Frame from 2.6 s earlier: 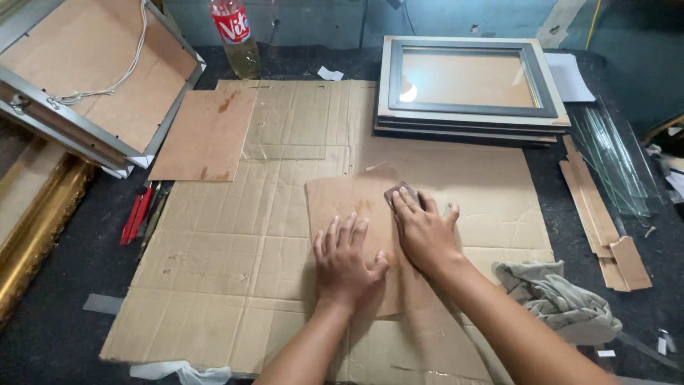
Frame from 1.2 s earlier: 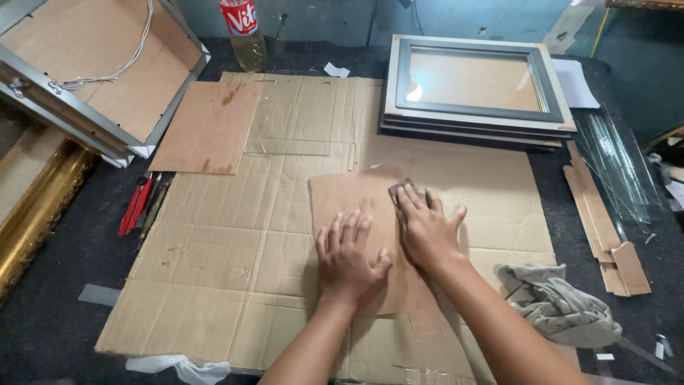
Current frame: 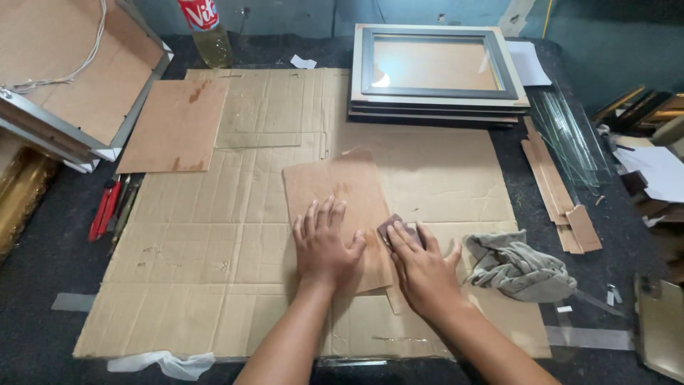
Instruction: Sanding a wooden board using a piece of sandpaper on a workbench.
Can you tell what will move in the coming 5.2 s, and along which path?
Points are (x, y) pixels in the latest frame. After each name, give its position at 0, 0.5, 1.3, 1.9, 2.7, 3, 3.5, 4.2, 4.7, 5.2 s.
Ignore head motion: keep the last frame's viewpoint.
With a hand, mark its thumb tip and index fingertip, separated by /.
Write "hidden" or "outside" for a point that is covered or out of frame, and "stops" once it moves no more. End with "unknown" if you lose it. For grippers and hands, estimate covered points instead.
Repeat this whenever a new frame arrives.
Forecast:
folded maroon sandpaper piece: (394, 233) (402, 255) (404, 269) (409, 279) (384, 204) (381, 196) (380, 183) (373, 165) (376, 170) (384, 198)
right hand: (396, 254)/(388, 231) (398, 281)/(393, 255) (400, 297)/(395, 267) (412, 309)/(402, 280) (381, 219)/(380, 199) (379, 210)/(376, 191) (377, 197)/(373, 178) (371, 180)/(368, 163) (379, 184)/(368, 168) (379, 217)/(375, 195)

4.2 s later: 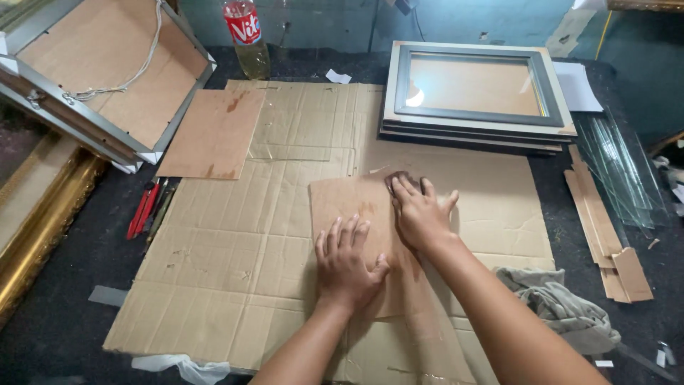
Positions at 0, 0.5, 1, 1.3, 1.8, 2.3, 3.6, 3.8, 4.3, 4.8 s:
thin brown wooden board: (356, 244) (355, 244) (353, 241) (357, 245) (360, 254) (363, 270) stops
folded maroon sandpaper piece: (400, 185) (402, 191) (408, 221) (422, 284) (425, 288) (421, 275) (428, 307) (419, 268) (413, 242) (406, 220)
left hand: (381, 263)/(368, 227) (382, 259)/(367, 225) (383, 260)/(367, 225) (388, 268)/(362, 226) (341, 263)/(326, 238) (381, 273)/(369, 246) (383, 277)/(367, 242) (384, 276)/(369, 249) (392, 277)/(378, 237) (390, 275)/(377, 236)
right hand: (397, 201)/(395, 182) (405, 205)/(395, 187) (403, 241)/(400, 217) (417, 308)/(413, 281) (427, 311)/(417, 287) (423, 297)/(414, 268) (421, 334)/(419, 299) (412, 287)/(410, 260) (410, 262)/(405, 236) (401, 234)/(398, 214)

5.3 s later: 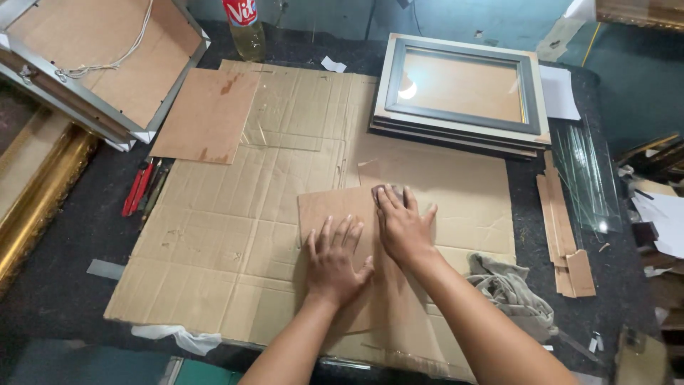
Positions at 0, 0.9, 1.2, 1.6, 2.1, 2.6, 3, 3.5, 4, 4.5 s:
folded maroon sandpaper piece: (386, 197) (385, 191) (384, 194) (387, 199) (399, 263) (406, 285) (402, 284) (409, 308) (412, 317) (405, 283)
right hand: (380, 213)/(379, 193) (378, 205)/(377, 186) (380, 210)/(379, 192) (380, 216)/(380, 196) (396, 285)/(389, 260) (400, 309)/(395, 281) (400, 303)/(396, 279) (407, 332)/(403, 304) (407, 347)/(403, 314) (400, 309)/(396, 279)

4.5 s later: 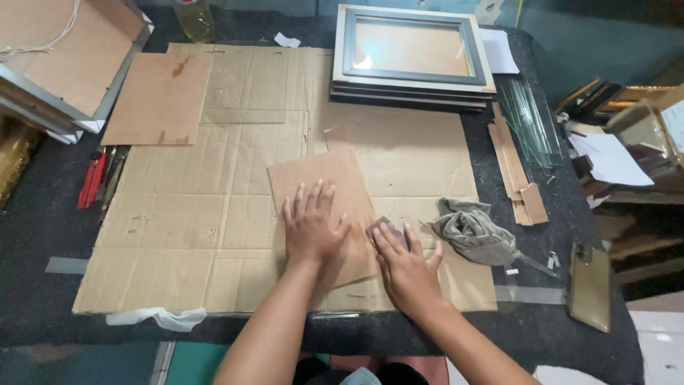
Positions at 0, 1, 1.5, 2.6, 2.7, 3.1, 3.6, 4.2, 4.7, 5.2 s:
folded maroon sandpaper piece: (383, 234) (366, 184) (363, 176) (401, 245) (401, 245) (401, 245) (401, 245) (386, 215) (386, 226) (377, 189)
left hand: (345, 220)/(333, 190) (347, 220)/(335, 188) (346, 222)/(334, 191) (360, 207)/(348, 185) (355, 206)/(344, 184) (333, 216)/(338, 195) (344, 222)/(337, 194) (355, 227)/(334, 191) stops
right hand: (382, 258)/(374, 232) (366, 207)/(359, 186) (361, 195)/(357, 176) (305, 288)/(303, 285) (304, 308)/(294, 304) (292, 319)/(280, 337) (292, 331)/(281, 342) (389, 232)/(394, 206) (374, 250)/(376, 223) (360, 217)/(363, 190)

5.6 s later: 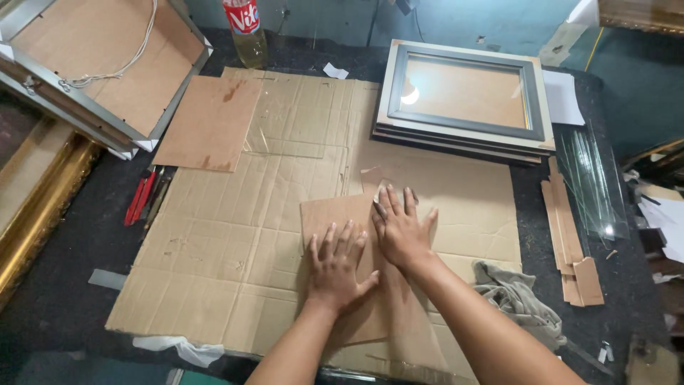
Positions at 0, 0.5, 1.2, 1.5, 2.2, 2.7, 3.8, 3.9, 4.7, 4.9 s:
thin brown wooden board: (344, 267) (353, 267) (345, 272) (351, 273) (325, 268) (320, 261) stops
folded maroon sandpaper piece: (390, 203) (421, 318) (488, 334) (485, 316) (411, 296) (402, 239) (407, 266) (403, 247) (409, 257) (406, 244)
left hand: (379, 277)/(364, 236) (377, 270)/(365, 233) (407, 278)/(396, 229) (356, 324)/(391, 296) (349, 259)/(341, 231) (364, 286)/(366, 246) (375, 308)/(377, 257) stops
right hand: (374, 216)/(382, 192) (404, 348)/(405, 309) (505, 349)/(494, 327) (493, 322)/(482, 356) (386, 324)/(393, 287) (378, 258)/(390, 231) (388, 290)/(395, 261) (382, 270)/(391, 242) (388, 277)/(396, 248) (383, 249)/(393, 228)

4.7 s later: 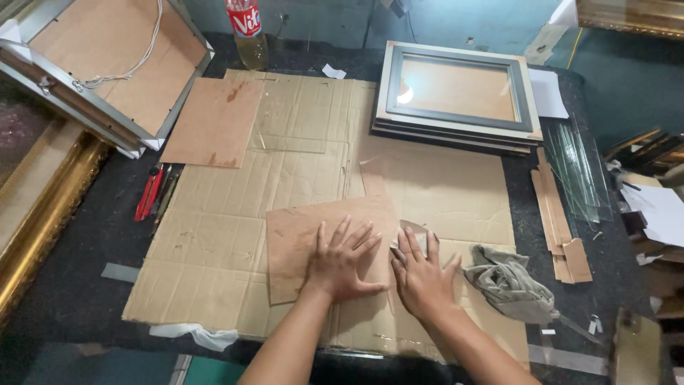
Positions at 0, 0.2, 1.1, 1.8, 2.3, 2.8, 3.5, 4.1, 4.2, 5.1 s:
folded maroon sandpaper piece: (411, 238) (408, 227) (405, 237) (399, 212) (393, 200) (391, 201) (402, 207) (419, 258) (419, 252) (412, 254)
left hand: (383, 288)/(379, 236) (383, 287)/(378, 237) (380, 287)/(378, 235) (383, 288)/(377, 233) (382, 289)/(370, 241) (384, 288)/(370, 242) (385, 288)/(370, 242) (386, 287)/(369, 226) (386, 286)/(369, 226) (383, 286)/(369, 241)
right hand: (393, 257)/(399, 232) (387, 232)/(394, 213) (379, 262)/(386, 233) (380, 232)/(387, 208) (377, 215)/(381, 192) (375, 217)/(380, 194) (382, 224)/(392, 202) (400, 280)/(405, 253) (399, 267)/(404, 244) (397, 274)/(402, 249)

